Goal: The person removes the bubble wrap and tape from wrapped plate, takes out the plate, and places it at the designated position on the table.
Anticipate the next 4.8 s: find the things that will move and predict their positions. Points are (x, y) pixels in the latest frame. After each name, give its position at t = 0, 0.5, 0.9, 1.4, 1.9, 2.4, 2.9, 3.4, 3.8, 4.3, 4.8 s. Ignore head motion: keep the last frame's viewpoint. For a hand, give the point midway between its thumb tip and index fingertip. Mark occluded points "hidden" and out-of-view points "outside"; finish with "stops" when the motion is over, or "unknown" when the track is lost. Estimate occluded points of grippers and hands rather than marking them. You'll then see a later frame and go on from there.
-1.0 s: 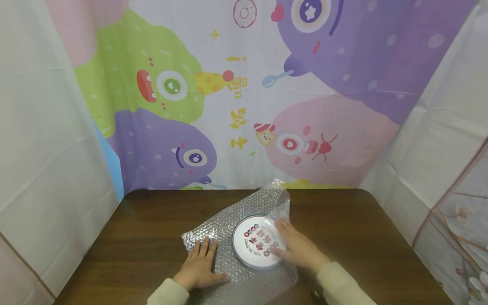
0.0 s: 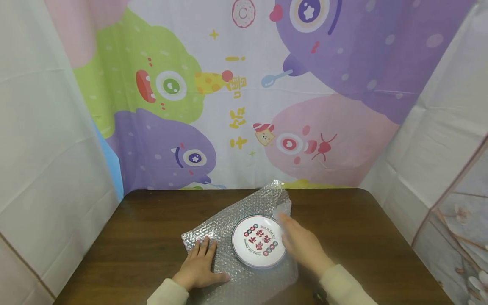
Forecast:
right hand: (277, 221) (293, 212) (301, 215) (308, 220) (309, 228) (305, 234) (302, 236) (298, 221) (287, 219) (281, 226) (281, 230)

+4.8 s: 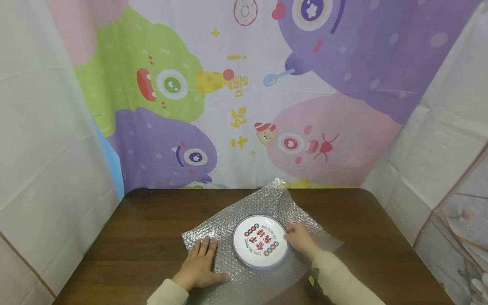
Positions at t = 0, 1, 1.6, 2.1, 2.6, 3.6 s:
white plate with red lettering: (260, 241) (282, 226) (320, 215) (341, 220) (350, 224) hidden
right hand: (282, 230) (304, 219) (341, 215) (361, 226) (368, 235) unknown

